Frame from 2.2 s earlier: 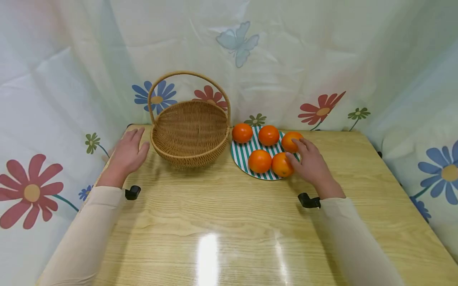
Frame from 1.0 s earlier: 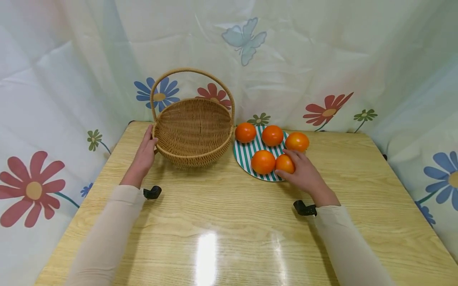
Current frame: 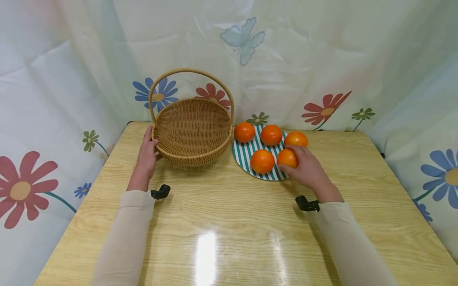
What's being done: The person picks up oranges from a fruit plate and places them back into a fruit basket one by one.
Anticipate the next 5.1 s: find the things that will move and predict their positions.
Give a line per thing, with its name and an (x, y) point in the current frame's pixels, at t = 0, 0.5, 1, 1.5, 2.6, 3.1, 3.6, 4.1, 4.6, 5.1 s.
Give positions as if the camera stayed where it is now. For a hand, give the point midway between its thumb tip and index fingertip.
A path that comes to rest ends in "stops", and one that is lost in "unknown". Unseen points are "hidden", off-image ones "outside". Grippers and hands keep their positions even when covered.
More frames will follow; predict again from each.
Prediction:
orange: (288, 160) (288, 149) (276, 142) (260, 137) (226, 129) (214, 129) (206, 133) (199, 140) (198, 144) (198, 147)
right hand: (293, 156) (293, 145) (281, 138) (265, 133) (232, 127) (219, 127) (213, 133) (206, 139) (205, 144) (205, 149)

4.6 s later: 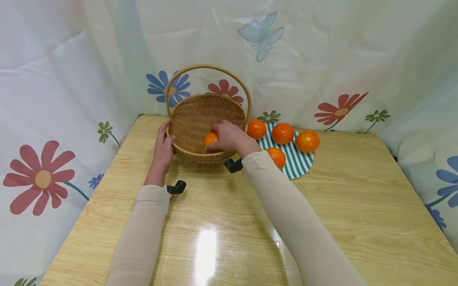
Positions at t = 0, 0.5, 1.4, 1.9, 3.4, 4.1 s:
right hand: (217, 141) (217, 146) (219, 141) (224, 135) (272, 149) (274, 156)

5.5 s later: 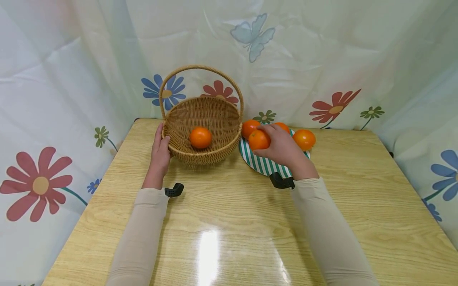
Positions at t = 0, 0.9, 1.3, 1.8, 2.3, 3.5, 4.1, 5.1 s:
orange: (259, 141) (246, 128) (237, 123) (223, 124) (218, 129) (214, 139) stops
right hand: (265, 141) (252, 127) (243, 123) (230, 123) (225, 128) (221, 139) stops

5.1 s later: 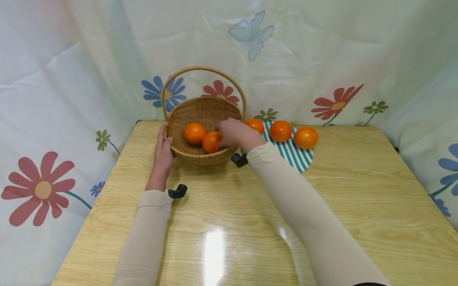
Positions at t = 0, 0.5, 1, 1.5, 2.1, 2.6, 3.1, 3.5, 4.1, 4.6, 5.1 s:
right hand: (225, 140) (228, 132) (240, 129) (258, 125) (273, 129) (283, 131) (294, 131) (300, 132) (307, 133) stops

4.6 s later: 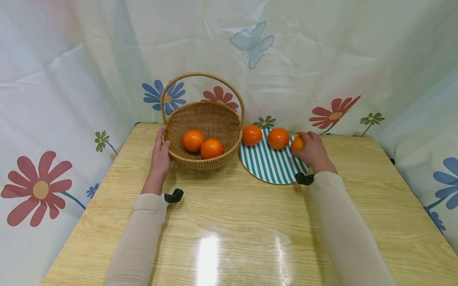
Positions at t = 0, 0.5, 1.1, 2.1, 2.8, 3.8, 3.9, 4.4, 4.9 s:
orange: (300, 145) (300, 145) (300, 138) (284, 132) (267, 129) (237, 126) (234, 127) (219, 130) (210, 133)
right hand: (306, 143) (307, 144) (306, 137) (291, 130) (272, 128) (245, 128) (241, 128) (228, 131) (217, 135)

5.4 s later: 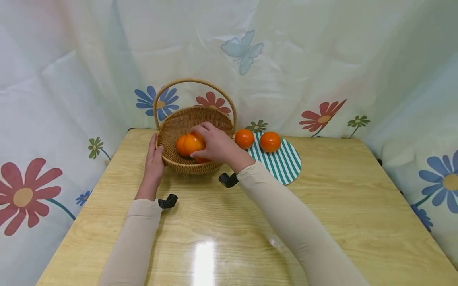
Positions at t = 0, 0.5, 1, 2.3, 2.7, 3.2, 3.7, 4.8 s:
orange: (195, 144) (191, 150) stops
right hand: (201, 144) (197, 150) (194, 154) (211, 147) (228, 142) (245, 139) (259, 137) (274, 138)

